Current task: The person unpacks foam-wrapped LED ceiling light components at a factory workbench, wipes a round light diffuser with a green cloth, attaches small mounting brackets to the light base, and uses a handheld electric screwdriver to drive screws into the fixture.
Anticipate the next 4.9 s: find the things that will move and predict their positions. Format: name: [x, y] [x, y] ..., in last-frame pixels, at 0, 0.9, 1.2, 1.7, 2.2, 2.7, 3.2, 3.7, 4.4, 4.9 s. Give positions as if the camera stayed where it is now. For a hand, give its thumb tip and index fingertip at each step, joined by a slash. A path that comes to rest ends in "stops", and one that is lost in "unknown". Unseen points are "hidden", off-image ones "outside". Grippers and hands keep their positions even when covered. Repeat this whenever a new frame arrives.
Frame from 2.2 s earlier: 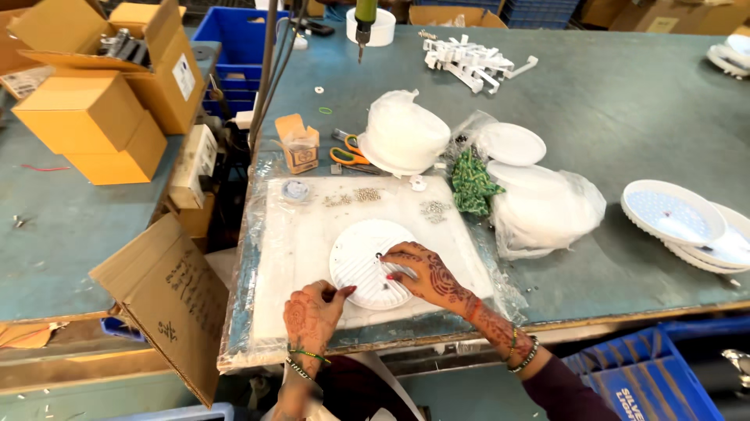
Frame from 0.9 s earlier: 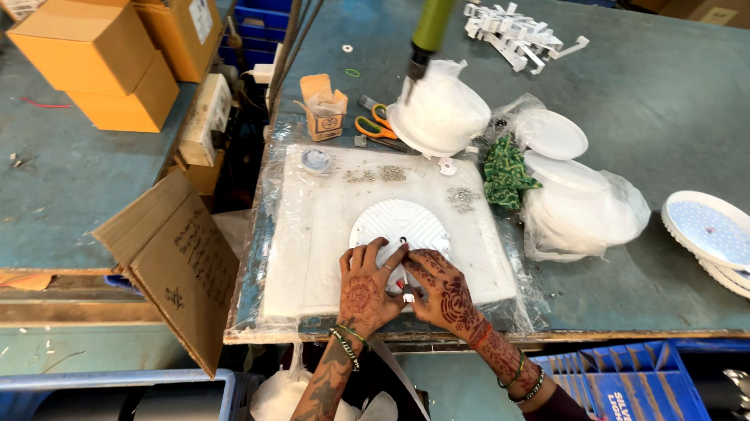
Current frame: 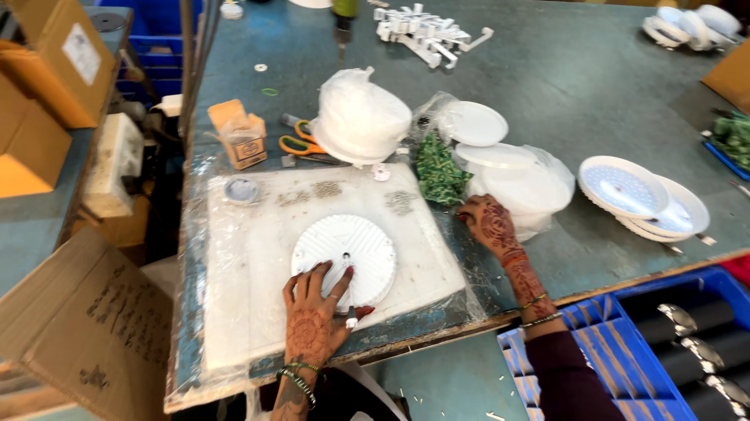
green electric screwdriver: [345, 14] [345, 14] [345, 14] [345, 14] [345, 14] [345, 14] [345, 14] [352, 35] [381, 171] [379, 182]
left hand: [359, 315]/[349, 271] [370, 308]/[352, 266] [364, 309]/[353, 264] [360, 312]/[354, 266] [368, 306]/[357, 267] [369, 305]/[347, 256] stops
right hand: [469, 219]/[462, 212] [365, 255]/[360, 247] [362, 256]/[349, 249] [372, 252]/[354, 251] [369, 250]/[352, 250] [361, 250]/[354, 235] [346, 38]/outside [385, 21]/[336, 51] [409, 180]/[358, 185] [405, 196]/[357, 192]

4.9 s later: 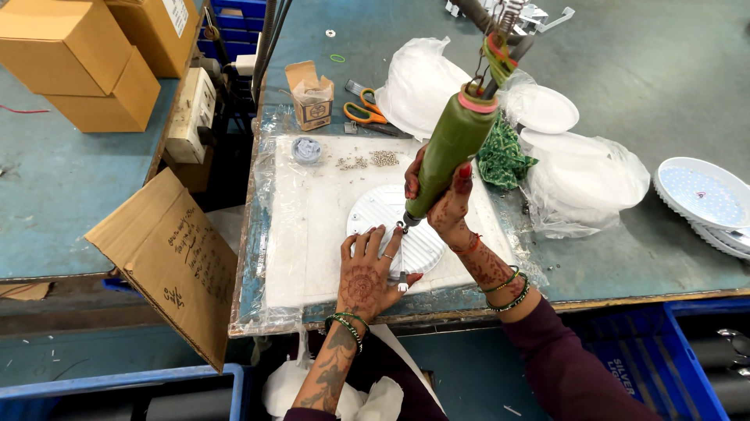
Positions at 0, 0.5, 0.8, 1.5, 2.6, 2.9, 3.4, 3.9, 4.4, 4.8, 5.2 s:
green electric screwdriver: [449, 152] [447, 153] [451, 163] [481, 137] [493, 137] [476, 144] [472, 148] [461, 152] [487, 133] [468, 145] [465, 150]
left hand: [420, 277]/[396, 229] [420, 276]/[396, 228] [420, 276]/[396, 228] [391, 263]/[395, 232] [386, 238]/[397, 229] [386, 236]/[397, 228] [388, 234]/[397, 227] [389, 235]/[397, 228] [395, 240]/[397, 222] [403, 252]/[397, 225] [409, 263]/[396, 226]
right hand: [473, 169]/[420, 162] [471, 171]/[419, 166] [472, 183]/[419, 174] [500, 155]/[437, 154] [487, 149]/[427, 153] [474, 158]/[418, 159] [473, 166]/[419, 164] [468, 171]/[415, 170] [492, 151]/[431, 151] [484, 156]/[428, 155] [491, 161]/[433, 157]

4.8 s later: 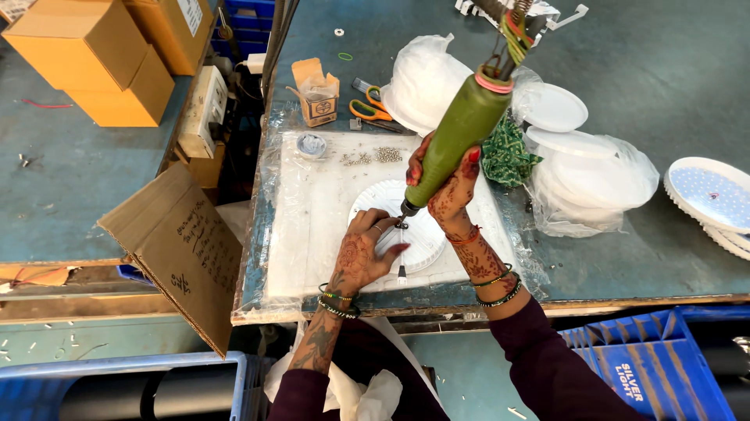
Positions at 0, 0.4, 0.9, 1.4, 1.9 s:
green electric screwdriver: [458, 138] [465, 141] [465, 142] [506, 121] [527, 136]
left hand: [404, 248]/[398, 220] [409, 258]/[397, 222] [414, 260]/[397, 218] [420, 274]/[402, 222] [433, 268]/[411, 218]
right hand: [483, 152]/[428, 151] [489, 158]/[433, 153] [494, 160]/[433, 157] [542, 135]/[464, 145] [602, 111]/[530, 121]

